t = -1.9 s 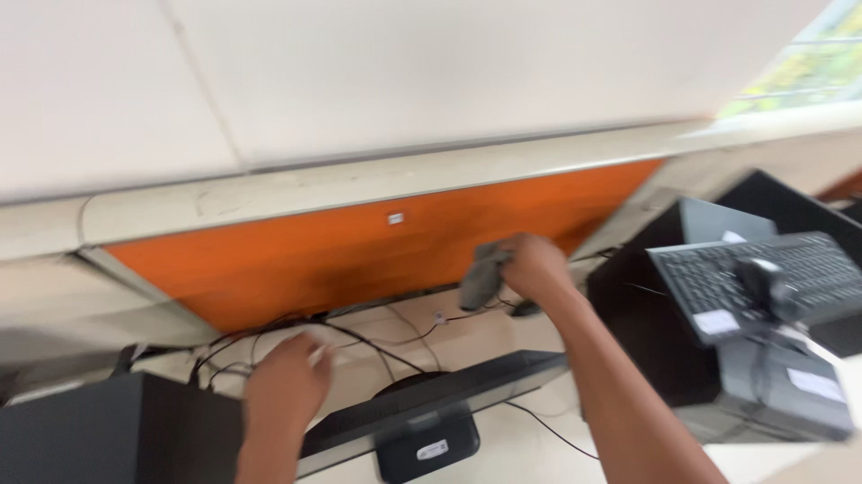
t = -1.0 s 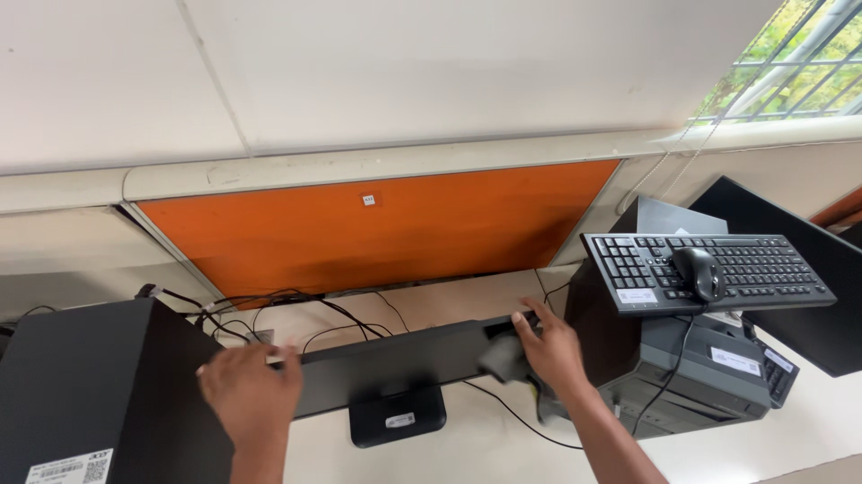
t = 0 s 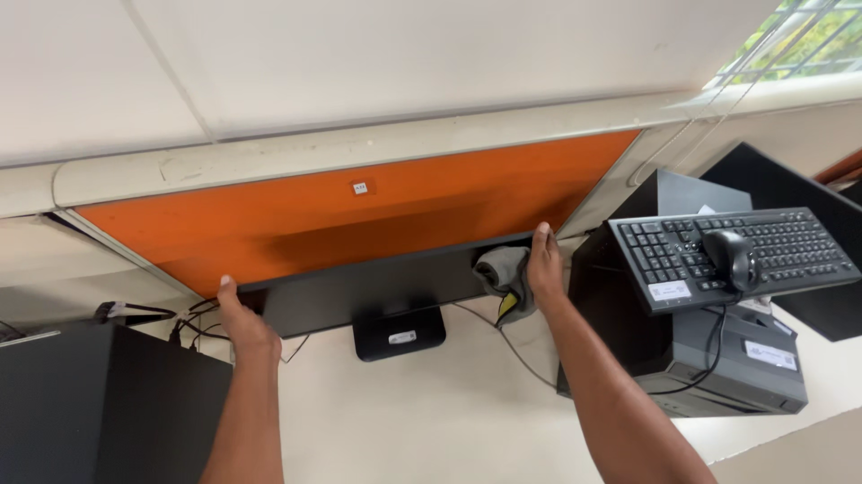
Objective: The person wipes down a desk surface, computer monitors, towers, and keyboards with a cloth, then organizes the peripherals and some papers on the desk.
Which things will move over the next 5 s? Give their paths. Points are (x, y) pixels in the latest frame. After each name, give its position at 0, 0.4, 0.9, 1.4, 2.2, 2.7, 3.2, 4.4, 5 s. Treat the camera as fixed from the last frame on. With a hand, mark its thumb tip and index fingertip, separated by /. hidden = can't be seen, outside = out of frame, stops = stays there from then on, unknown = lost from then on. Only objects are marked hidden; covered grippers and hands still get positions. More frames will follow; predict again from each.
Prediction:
grey and yellow cloth: (505, 281) (503, 295) (430, 408) outside outside outside outside outside (67, 343)
black computer tower with white labels: (108, 410) (108, 410) (108, 410) (108, 410) (108, 410) (108, 410) (108, 410) (108, 410) outside
left hand: (227, 277)/(231, 284) (214, 288)/(227, 279) (444, 425)/(417, 395) outside outside outside outside outside outside
right hand: (543, 226)/(536, 224) (547, 259)/(548, 256) (467, 376)/(448, 382) outside outside outside outside outside (27, 330)/(74, 306)

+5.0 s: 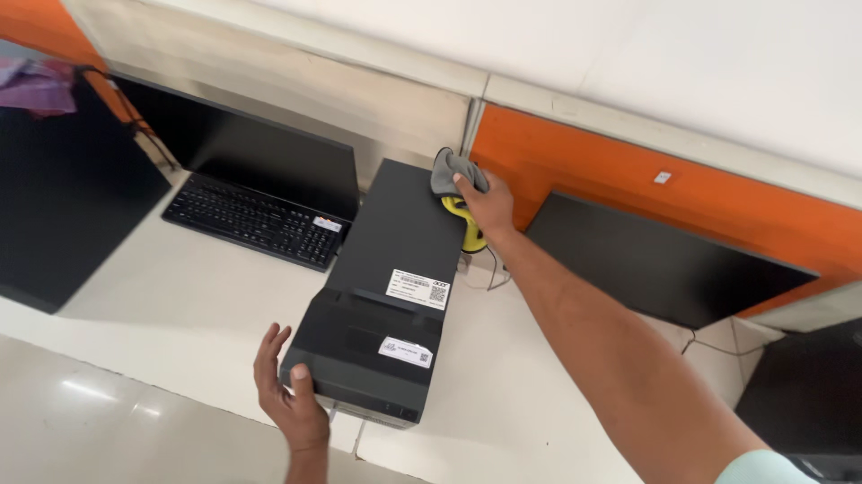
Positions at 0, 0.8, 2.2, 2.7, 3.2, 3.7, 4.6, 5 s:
grey and yellow cloth: (458, 195) (488, 200) outside outside outside outside outside outside
black computer tower with white labels: (388, 289) (428, 315) (365, 232) stops
black keyboard: outside outside outside outside outside (820, 425) (689, 465) (602, 399)
black wired mouse: outside outside outside outside outside (843, 350) (724, 413) (670, 378)
left hand: (298, 362)/(286, 332) (346, 400)/(377, 366) outside outside outside/(856, 289) (756, 230)/(753, 244) (652, 275)/(632, 271) (452, 387)/(479, 387)
right hand: (457, 177)/(466, 176) (506, 175)/(501, 182) outside outside outside outside (756, 472)/(713, 465) (660, 425)/(628, 420)

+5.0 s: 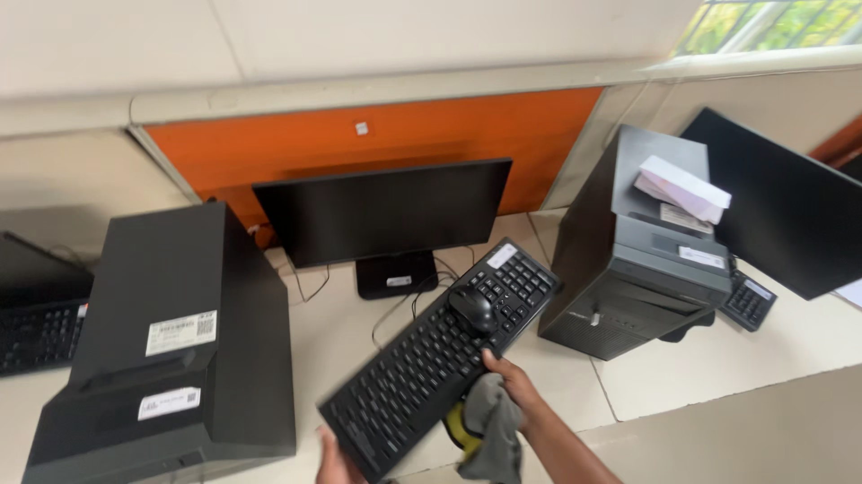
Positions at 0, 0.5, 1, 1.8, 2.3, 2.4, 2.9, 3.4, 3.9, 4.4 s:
grey and yellow cloth: (486, 428) (474, 359) (461, 347) (444, 389) (515, 407) (537, 390) (575, 351) (725, 338) (708, 254) (706, 201)
black keyboard: (439, 356) (398, 314) (392, 296) (388, 288) stops
black wired mouse: (473, 309) (432, 291) (419, 276) (426, 273) stops
folded white papers: (681, 190) (681, 190) (681, 190) (681, 190) (681, 190) (681, 190) (681, 190) (681, 190) (662, 183) (641, 174)
left hand: (321, 424)/(354, 408) (307, 342)/(317, 351) (316, 313)/(322, 330) (432, 378)/(420, 361) (515, 382)/(500, 371) (528, 383)/(507, 369) (508, 336)/(511, 338) (682, 285)/(662, 275) (655, 227)/(641, 218) (650, 205)/(639, 215)
right hand: (487, 350)/(467, 361) (484, 309)/(473, 320) (462, 297)/(455, 310) (449, 386)/(451, 381) (533, 369)/(525, 363) (576, 363)/(566, 354) (667, 347)/(652, 340) (746, 294)/(726, 273) (694, 194)/(706, 195) (660, 185)/(668, 162)

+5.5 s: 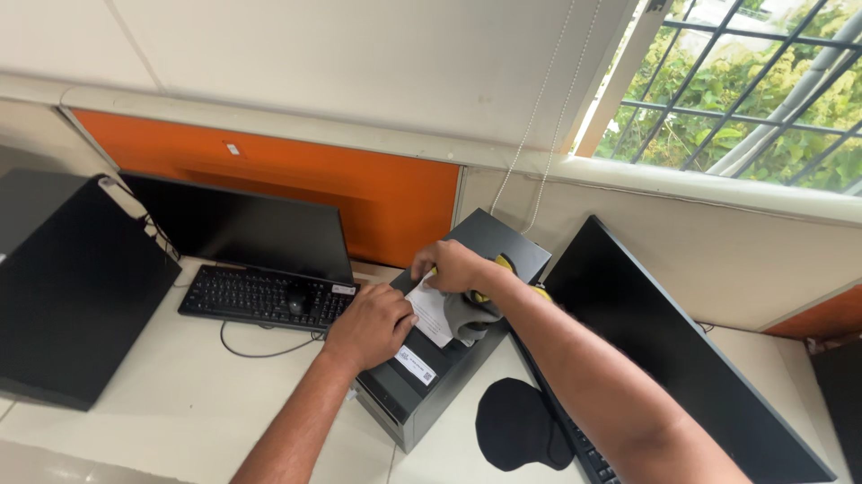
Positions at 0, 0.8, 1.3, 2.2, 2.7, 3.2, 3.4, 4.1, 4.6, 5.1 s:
grey and yellow cloth: (478, 307) (578, 383) outside outside outside outside outside (479, 475) (459, 432) (334, 432)
white paper sheets: outside outside outside outside outside (725, 406) (614, 380) (554, 380) (506, 321) (445, 299)
left hand: (413, 318)/(407, 318) (587, 401)/(622, 350) outside outside/(740, 477) outside (672, 400)/(661, 389) (569, 373)/(564, 372) (509, 357)/(513, 358) (476, 317)/(478, 319) (382, 325)/(365, 315)
right hand: (427, 287)/(418, 275) (609, 354)/(595, 347) outside outside outside (751, 403)/(741, 350) (633, 361)/(618, 323) (559, 339)/(559, 344) (542, 283)/(528, 272) (437, 289)/(436, 266)

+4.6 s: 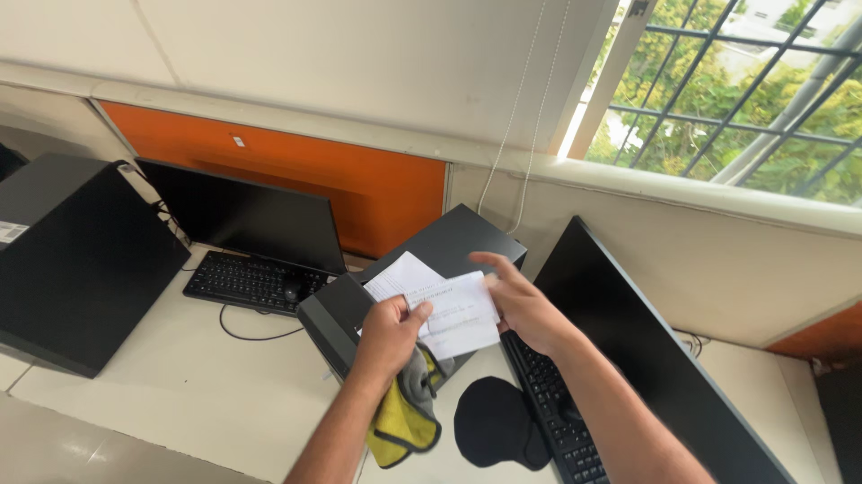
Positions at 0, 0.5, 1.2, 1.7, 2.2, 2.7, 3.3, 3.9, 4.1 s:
grey and yellow cloth: (404, 407) (299, 399) (309, 378) (510, 249) (503, 256) (498, 255) (425, 247) (355, 267) (339, 263)
dark grey computer tower: (411, 302) (411, 302) (411, 302) (411, 302) (401, 307) (402, 317) (348, 337) (295, 367) (289, 364)
folded white papers: (400, 278) (400, 278) (400, 278) (400, 278) (407, 295) (407, 305) (346, 341) (281, 375) (277, 377)
white paper sheets: (454, 315) (412, 295) (397, 298) (397, 298) (408, 298) (406, 307) (344, 344) (278, 378) (274, 381)
left hand: (428, 310)/(433, 313) (347, 312)/(335, 303) (354, 283)/(352, 270) (365, 310)/(361, 305) (390, 321)/(382, 318) (397, 326)/(387, 339) (345, 373)/(329, 389) (275, 404)/(262, 414) (274, 408)/(258, 421)
right hand: (484, 283)/(473, 273) (404, 286)/(407, 266) (398, 282)/(398, 261) (524, 234)/(532, 215) (503, 235)/(518, 228) (492, 238)/(511, 238) (417, 237)/(438, 213) (348, 254)/(366, 233) (330, 251)/(345, 229)

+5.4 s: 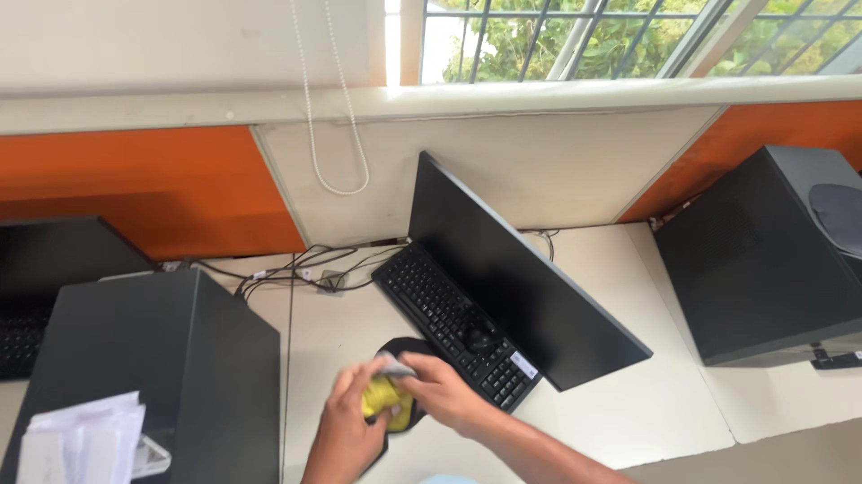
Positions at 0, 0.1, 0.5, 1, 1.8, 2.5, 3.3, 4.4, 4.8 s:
grey and yellow cloth: (387, 391) (378, 416) (367, 426) (408, 392) (507, 404) (507, 402) (426, 299) (407, 276) (379, 288)
black monitor with round base: (519, 276) (519, 276) (519, 276) (514, 267) (541, 285) (597, 291) (588, 253) stops
black keyboard: (455, 327) (455, 327) (455, 327) (455, 327) (484, 332) (531, 317) stops
black wired mouse: (477, 335) (477, 335) (477, 335) (477, 335) (518, 342) (554, 333) stops
left hand: (393, 404)/(381, 357) (379, 412)/(376, 376) (381, 378)/(360, 399) (408, 347)/(410, 334) (496, 357)/(466, 347) (492, 362)/(478, 351) (382, 286)/(378, 245) (394, 245)/(385, 246) (370, 245)/(368, 244)
right hand: (396, 382)/(392, 384) (426, 386)/(425, 378) (582, 320)/(587, 315) (591, 300)/(595, 287) (640, 323)/(629, 296) (692, 300)/(690, 281) (426, 321)/(425, 304) (394, 280)/(393, 266) (365, 306)/(361, 290)

